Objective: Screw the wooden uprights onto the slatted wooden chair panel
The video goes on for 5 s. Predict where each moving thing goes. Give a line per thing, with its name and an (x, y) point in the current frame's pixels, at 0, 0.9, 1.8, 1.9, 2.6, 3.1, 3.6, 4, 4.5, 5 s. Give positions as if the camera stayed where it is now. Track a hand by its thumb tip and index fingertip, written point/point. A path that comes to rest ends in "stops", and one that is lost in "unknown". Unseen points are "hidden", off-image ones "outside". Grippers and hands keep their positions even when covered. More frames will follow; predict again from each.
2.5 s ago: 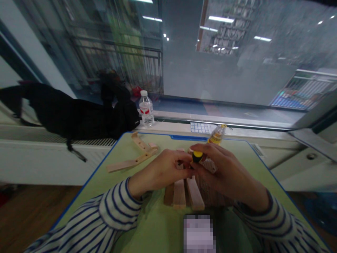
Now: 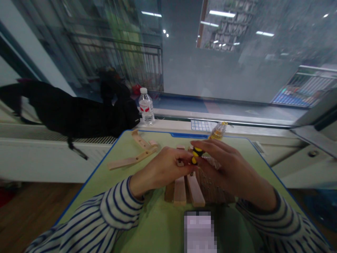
right hand: (199, 162)/(190, 146) (198, 164)/(191, 146) (198, 165)/(189, 151) (198, 165)/(190, 147) (197, 165)/(188, 154) (198, 166)/(188, 148) (197, 165)/(189, 153) (196, 168)/(187, 149) (196, 164)/(188, 153) (196, 167)/(187, 148)

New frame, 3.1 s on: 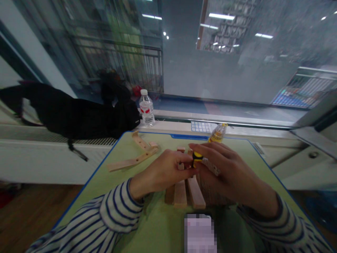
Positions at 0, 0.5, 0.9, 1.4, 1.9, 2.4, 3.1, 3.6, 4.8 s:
right hand: (199, 168)/(188, 150) (198, 167)/(189, 154) (197, 170)/(188, 151) (197, 166)/(189, 154) (196, 169)/(188, 150) (197, 167)/(189, 154) (199, 167)/(193, 155) (198, 165)/(194, 155) (198, 165)/(191, 154)

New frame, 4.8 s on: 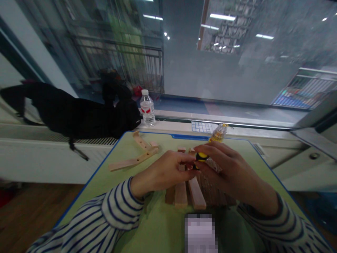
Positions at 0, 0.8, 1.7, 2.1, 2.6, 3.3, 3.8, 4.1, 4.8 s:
right hand: (199, 165)/(192, 154) (199, 165)/(192, 153) (201, 167)/(190, 154) (198, 166)/(191, 154) (201, 171)/(189, 150) (200, 167)/(189, 156) (203, 168)/(191, 153) (200, 164)/(192, 152) (202, 167)/(193, 146)

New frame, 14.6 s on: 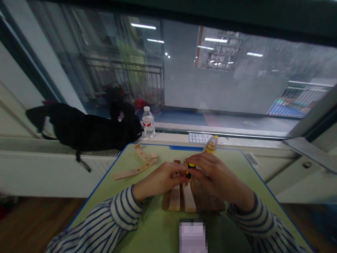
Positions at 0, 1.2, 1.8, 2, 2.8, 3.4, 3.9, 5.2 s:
left hand: (189, 180)/(192, 181) (190, 179)/(190, 177) (189, 178)/(192, 178) (189, 179)/(191, 180) (191, 180)/(191, 180) (191, 179)/(190, 181) (191, 180)/(190, 182) (179, 184)/(180, 186)

